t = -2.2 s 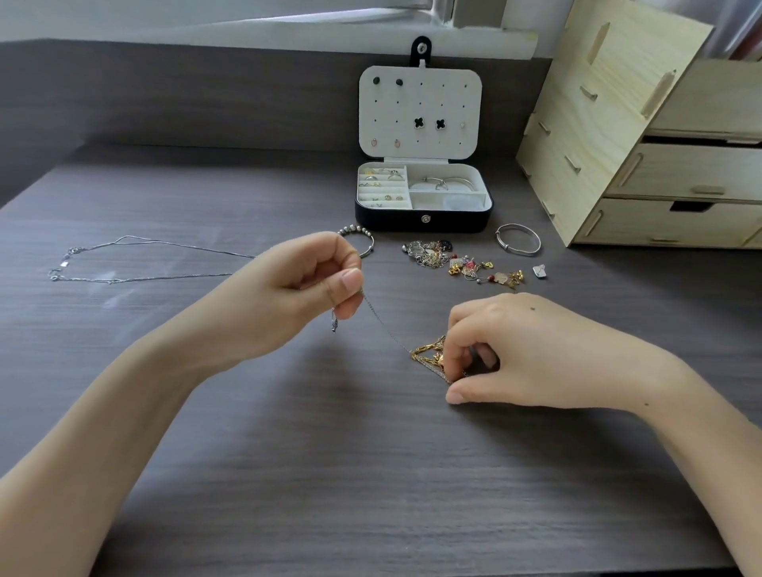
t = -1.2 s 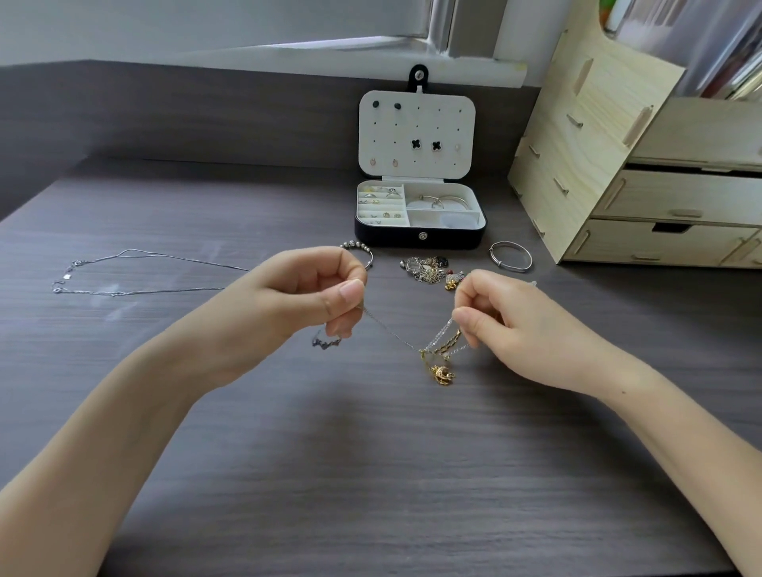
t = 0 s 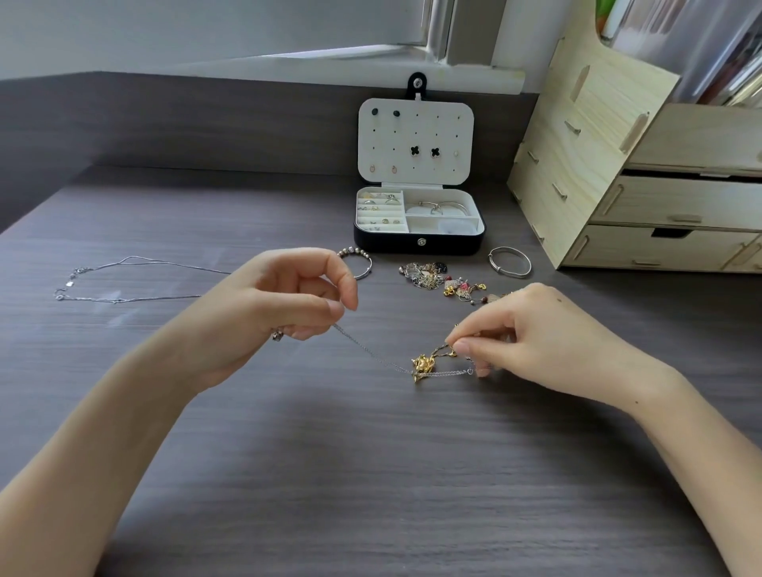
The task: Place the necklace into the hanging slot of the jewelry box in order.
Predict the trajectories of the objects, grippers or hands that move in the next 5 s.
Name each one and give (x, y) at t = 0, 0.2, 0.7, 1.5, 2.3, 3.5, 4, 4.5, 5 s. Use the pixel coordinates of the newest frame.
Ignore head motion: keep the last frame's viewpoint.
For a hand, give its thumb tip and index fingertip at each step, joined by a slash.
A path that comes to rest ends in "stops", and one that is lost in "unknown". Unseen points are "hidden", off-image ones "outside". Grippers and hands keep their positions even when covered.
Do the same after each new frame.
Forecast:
gold chain necklace: (427, 363) (426, 363) (423, 365) (404, 311) (385, 241) (207, 244) stops
thin silver chain necklace: (357, 343) (360, 344) (356, 371) (381, 335) (373, 384) (354, 361) (348, 351) (331, 348) (169, 318)
left hand: (340, 320)/(349, 315) (344, 321)/(353, 316) (347, 323)/(355, 322) (340, 323)/(347, 320) (381, 274)/(414, 318) (238, 241)/(238, 244) (316, 316)/(310, 313) (228, 245)/(236, 271) (32, 298)/(29, 316)
right hand: (451, 341)/(443, 348) (447, 347)/(439, 335) (441, 331)/(449, 334) (454, 216)/(456, 232) (400, 187)/(407, 206) (302, 254)/(304, 260) (341, 414)/(351, 384) (369, 353)/(376, 368) (270, 301)/(252, 302)

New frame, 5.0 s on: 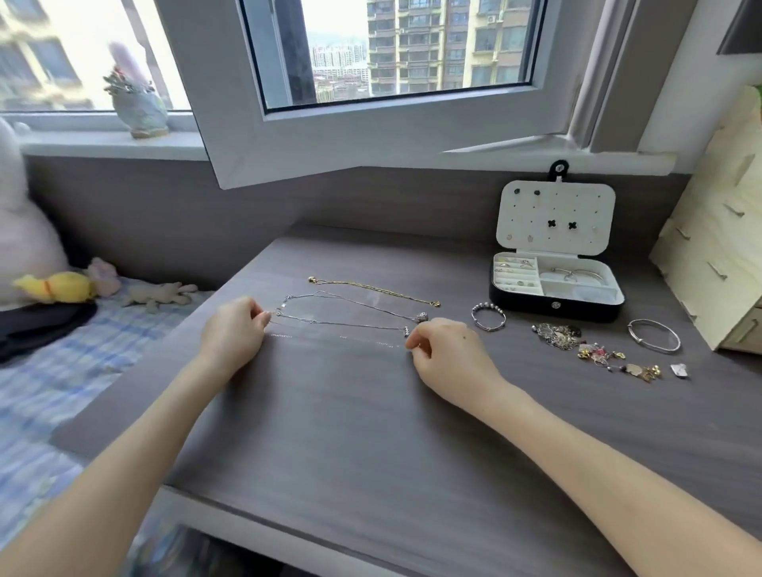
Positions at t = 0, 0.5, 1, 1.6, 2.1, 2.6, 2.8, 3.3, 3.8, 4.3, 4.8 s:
tangled silver and gold necklaces with clear bear pendant: (550, 334) (550, 334) (550, 334) (546, 341) (548, 401) (543, 413) (551, 413) (553, 406) (551, 406) (549, 419) (548, 414)
left hand: (263, 311)/(259, 323) (275, 296)/(267, 302) (513, 332)/(509, 341) (529, 356)/(517, 361) (531, 434)/(543, 436) (539, 426)/(511, 421) (552, 429)/(534, 425) (538, 398)/(535, 403) (523, 376)/(520, 388) (534, 426)/(530, 407) (527, 421)/(526, 415)
right hand: (421, 337)/(405, 336) (435, 352)/(424, 345) (605, 363)/(599, 364) (593, 362)/(586, 352) (556, 394)/(538, 371) (544, 426)/(557, 434) (552, 426)/(550, 412) (572, 402)/(582, 410) (585, 408)/(601, 417) (557, 414)/(565, 418) (590, 367)/(595, 376)

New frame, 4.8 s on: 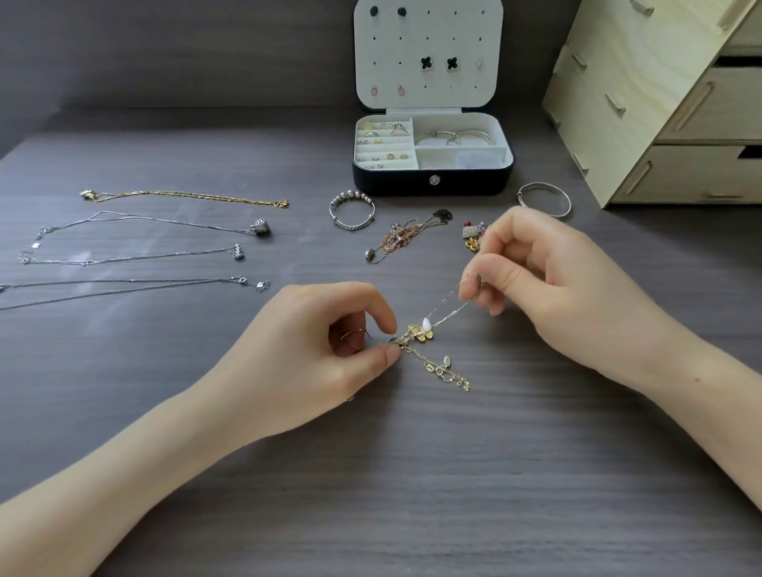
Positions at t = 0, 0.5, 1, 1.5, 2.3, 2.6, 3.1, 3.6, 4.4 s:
tangled silver and gold necklaces with clear bear pendant: (417, 339) (420, 340) (423, 365) (420, 399) (424, 383) (419, 353) (424, 345) (425, 341) (422, 322)
left hand: (395, 351)/(393, 342) (400, 355)/(407, 351) (392, 358)/(392, 350) (388, 403)/(390, 400) (445, 321)/(426, 310) (392, 259)/(374, 273) (369, 267)/(351, 275) (397, 240)/(384, 244) (351, 327)/(375, 344)
right hand: (472, 259)/(478, 271) (450, 248)/(461, 241) (573, 330)/(522, 299) (528, 412)/(488, 403) (498, 408)/(519, 396) (490, 414)/(516, 395) (530, 390)/(559, 380) (510, 416)/(528, 378) (471, 279)/(488, 267)

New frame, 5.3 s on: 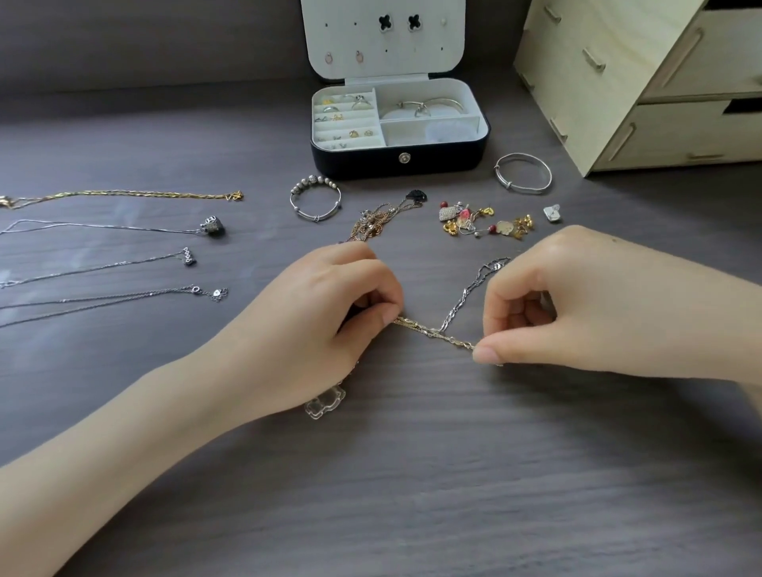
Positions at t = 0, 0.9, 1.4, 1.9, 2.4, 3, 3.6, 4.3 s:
tangled silver and gold necklaces with clear bear pendant: (429, 331) (422, 318) (416, 302) (424, 298) (419, 295) (409, 290) (388, 310) (396, 304)
left hand: (399, 304)/(394, 313) (421, 297)/(418, 302) (409, 279)/(405, 289) (418, 310)/(424, 288) (409, 282)/(412, 292) (389, 232)/(410, 276) (386, 274)/(399, 283) (380, 312)/(386, 283)
right hand: (470, 358)/(494, 357) (438, 306)/(428, 305) (447, 305)/(447, 305) (452, 293)/(437, 272) (472, 262)/(440, 250) (494, 262)/(456, 234) (453, 353)/(436, 344) (417, 291)/(419, 295)

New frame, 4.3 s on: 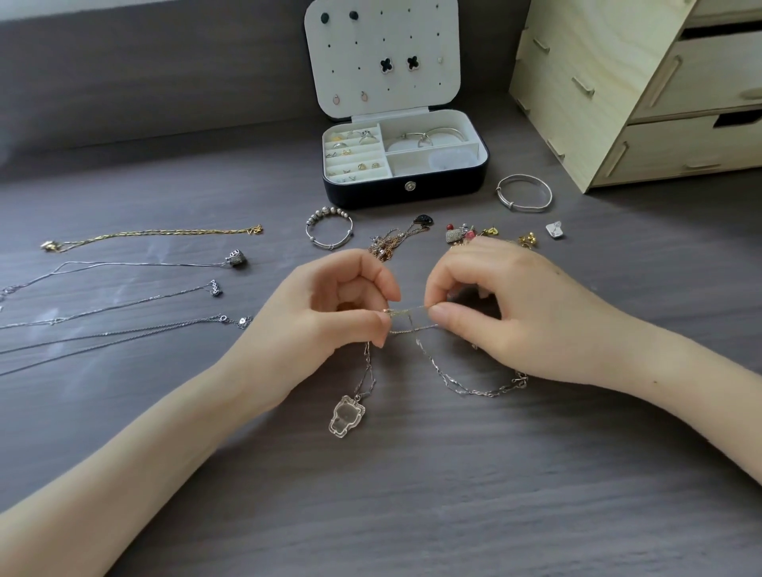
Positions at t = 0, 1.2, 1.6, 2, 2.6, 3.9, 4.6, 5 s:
left hand: (394, 332)/(399, 304) (400, 303)/(400, 316) (415, 298)/(413, 319) (410, 297)/(414, 317) (416, 327)/(414, 322) (419, 335)/(423, 327) (422, 315)/(416, 320) (422, 321)/(421, 317)
right hand: (428, 311)/(430, 315) (440, 343)/(438, 346) (413, 302)/(408, 315) (411, 312)/(421, 323) (413, 313)/(424, 319) (413, 310)/(426, 318) (396, 302)/(413, 316) (415, 292)/(415, 285)

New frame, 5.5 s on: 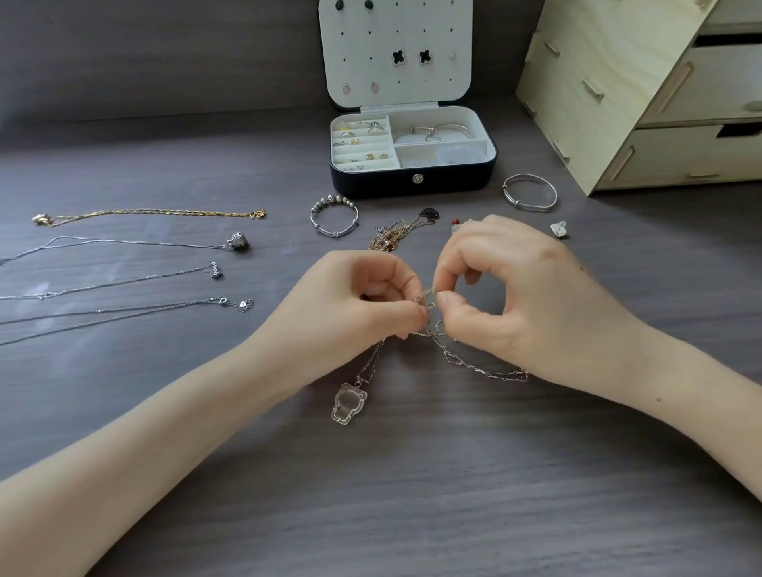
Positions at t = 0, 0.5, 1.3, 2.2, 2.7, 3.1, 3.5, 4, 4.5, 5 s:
tangled silver and gold necklaces with clear bear pendant: (430, 315) (426, 311) (425, 311) (435, 303) (436, 304) (432, 319) (416, 314) (408, 310) (416, 330) (446, 354)
left hand: (430, 319)/(429, 318) (418, 325)/(419, 320) (410, 332)/(411, 325) (401, 337)/(404, 330) (419, 340)/(423, 332) (396, 334)/(424, 329) (394, 320)/(423, 320) (391, 316)/(416, 312) (392, 338)/(420, 313) (404, 377)/(435, 344)
right hand: (437, 293)/(443, 299) (434, 290)/(449, 295) (440, 252)/(453, 257) (516, 231)/(463, 216) (487, 181)/(477, 170) (502, 255)/(454, 242) (446, 305)/(438, 297) (395, 317)/(397, 292) (441, 335)/(450, 354) (474, 385)/(496, 410)

